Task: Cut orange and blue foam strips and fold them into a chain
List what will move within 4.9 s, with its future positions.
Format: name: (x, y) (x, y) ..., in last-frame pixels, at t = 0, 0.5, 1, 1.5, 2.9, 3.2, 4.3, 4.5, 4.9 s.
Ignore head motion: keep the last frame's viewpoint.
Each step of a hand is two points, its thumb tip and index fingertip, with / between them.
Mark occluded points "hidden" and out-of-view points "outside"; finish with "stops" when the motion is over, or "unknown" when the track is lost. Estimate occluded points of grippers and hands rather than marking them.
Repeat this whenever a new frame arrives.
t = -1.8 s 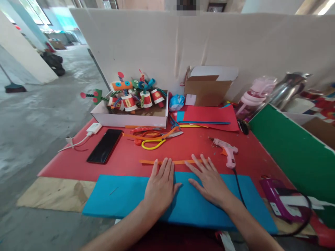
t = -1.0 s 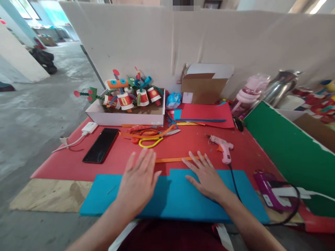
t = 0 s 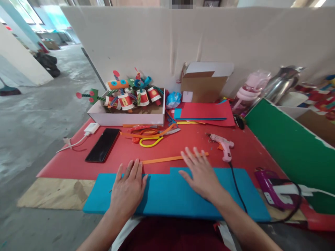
orange foam strip: (173, 158) (173, 158) (173, 158) (178, 156) (177, 143) (180, 143) (200, 127) (206, 125) (198, 137)
left hand: (145, 175)/(143, 161) (145, 176)/(143, 162) (148, 167)/(150, 157) (161, 156)/(163, 157) (178, 148)/(172, 154) (180, 147)/(175, 153) (181, 146)/(178, 154) (181, 146)/(177, 154) (174, 155)/(170, 162)
right hand: (176, 172)/(177, 154) (173, 178)/(172, 158) (189, 166)/(189, 150) (189, 139)/(178, 132) (221, 122)/(213, 125) (183, 134)/(182, 140) (187, 133)/(186, 139) (182, 135)/(181, 143) (214, 123)/(210, 129)

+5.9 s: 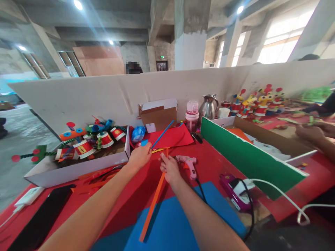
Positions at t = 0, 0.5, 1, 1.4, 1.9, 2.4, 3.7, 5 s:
orange foam strip: (158, 192) (157, 196) (148, 205) (149, 208) (157, 206) (163, 202) (158, 216) (158, 216)
blue foam strip: (163, 134) (134, 178) (101, 199) (101, 209) (108, 208) (74, 230) (70, 248) outside
pink hot glue gun: (189, 163) (189, 163) (189, 163) (189, 163) (189, 163) (189, 163) (177, 158) (160, 173)
left hand: (149, 151)/(150, 151) (140, 181)/(135, 186) (130, 171)/(131, 173) (127, 168)/(137, 166) (123, 166)/(123, 170) (135, 174)/(130, 179) (139, 178)/(135, 182) (142, 178)/(138, 181)
right hand: (159, 151)/(162, 156) (151, 157)/(155, 160) (125, 186)/(130, 191) (123, 192)/(127, 199) (133, 173)/(134, 179) (138, 169)/(140, 173) (174, 168)/(177, 167) (154, 182)/(160, 181)

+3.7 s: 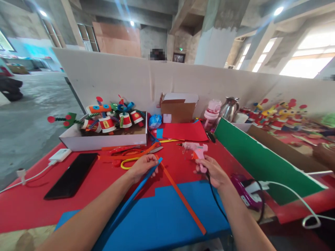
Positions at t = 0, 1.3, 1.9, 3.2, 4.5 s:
blue foam strip: (132, 197) (132, 205) (130, 207) (129, 209) (130, 199)
pink hot glue gun: (198, 151) (180, 161) (179, 161) (179, 162) (202, 154)
right hand: (195, 159)/(197, 159) (176, 167)/(178, 168) (175, 167)/(176, 167) (175, 167)/(177, 167) (198, 155)/(203, 165)

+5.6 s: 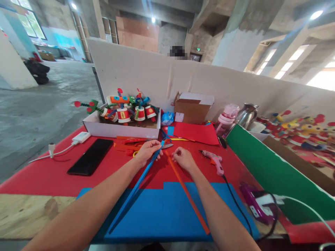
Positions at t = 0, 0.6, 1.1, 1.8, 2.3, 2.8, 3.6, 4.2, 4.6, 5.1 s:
orange foam strip: (185, 189) (187, 181) (189, 182) (187, 189) (183, 187) (182, 187) (181, 187) (184, 190) (193, 192) (194, 190)
blue foam strip: (138, 184) (139, 183) (141, 184) (142, 189) (142, 192) (142, 193) (143, 194) (141, 194) (139, 194) (136, 193)
left hand: (164, 144)/(161, 146) (164, 145)/(161, 147) (167, 148)/(163, 150) (168, 151)/(164, 153) (169, 153)/(167, 153) (170, 153)/(169, 153) (170, 154)/(169, 153) (169, 154)/(168, 155) (168, 155)/(167, 156) (169, 156)/(166, 157)
right hand: (174, 154)/(173, 155) (171, 154)/(174, 154) (170, 149)/(173, 152) (169, 150)/(170, 154) (168, 150)/(170, 156) (168, 150)/(170, 155) (168, 150)/(170, 155) (168, 152)/(169, 153) (168, 153)/(169, 155) (168, 155)/(168, 157)

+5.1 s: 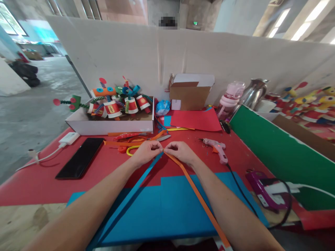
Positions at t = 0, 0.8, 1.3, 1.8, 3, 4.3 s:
orange foam strip: (194, 187) (198, 119) (191, 133) (191, 134) (158, 127) (157, 130)
blue foam strip: (131, 193) (185, 175) (193, 190) (193, 192) (199, 134) (201, 129)
left hand: (165, 150)/(162, 152) (157, 137)/(154, 139) (165, 144)/(164, 147) (167, 149)/(164, 152) (165, 144)/(163, 146) (164, 148)/(160, 147)
right hand: (164, 149)/(165, 150) (169, 141)/(164, 141) (165, 147)/(166, 150) (165, 153)/(165, 151) (165, 142)/(166, 148) (163, 146)/(166, 150)

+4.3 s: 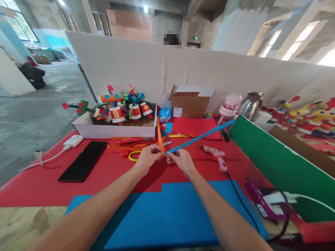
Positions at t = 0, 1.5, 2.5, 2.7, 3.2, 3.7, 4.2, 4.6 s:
orange foam strip: (160, 136) (161, 136) (161, 141) (163, 139) (169, 135) (172, 139) (195, 138) (193, 144)
blue foam strip: (202, 137) (122, 189) (114, 185) (117, 181) (130, 157) (148, 132) (153, 128) (155, 131)
left hand: (165, 154)/(162, 153) (168, 151)/(164, 154) (168, 163)/(164, 165) (167, 156)/(163, 161) (171, 154)/(168, 153) (168, 151)/(164, 153) (171, 155)/(165, 157) (169, 157)/(164, 158)
right hand: (165, 152)/(167, 156) (163, 153)/(167, 157) (164, 159)/(166, 163) (165, 156)/(168, 159) (169, 149)/(169, 153) (167, 152)/(170, 154) (184, 139)/(183, 137) (165, 153)/(165, 156)

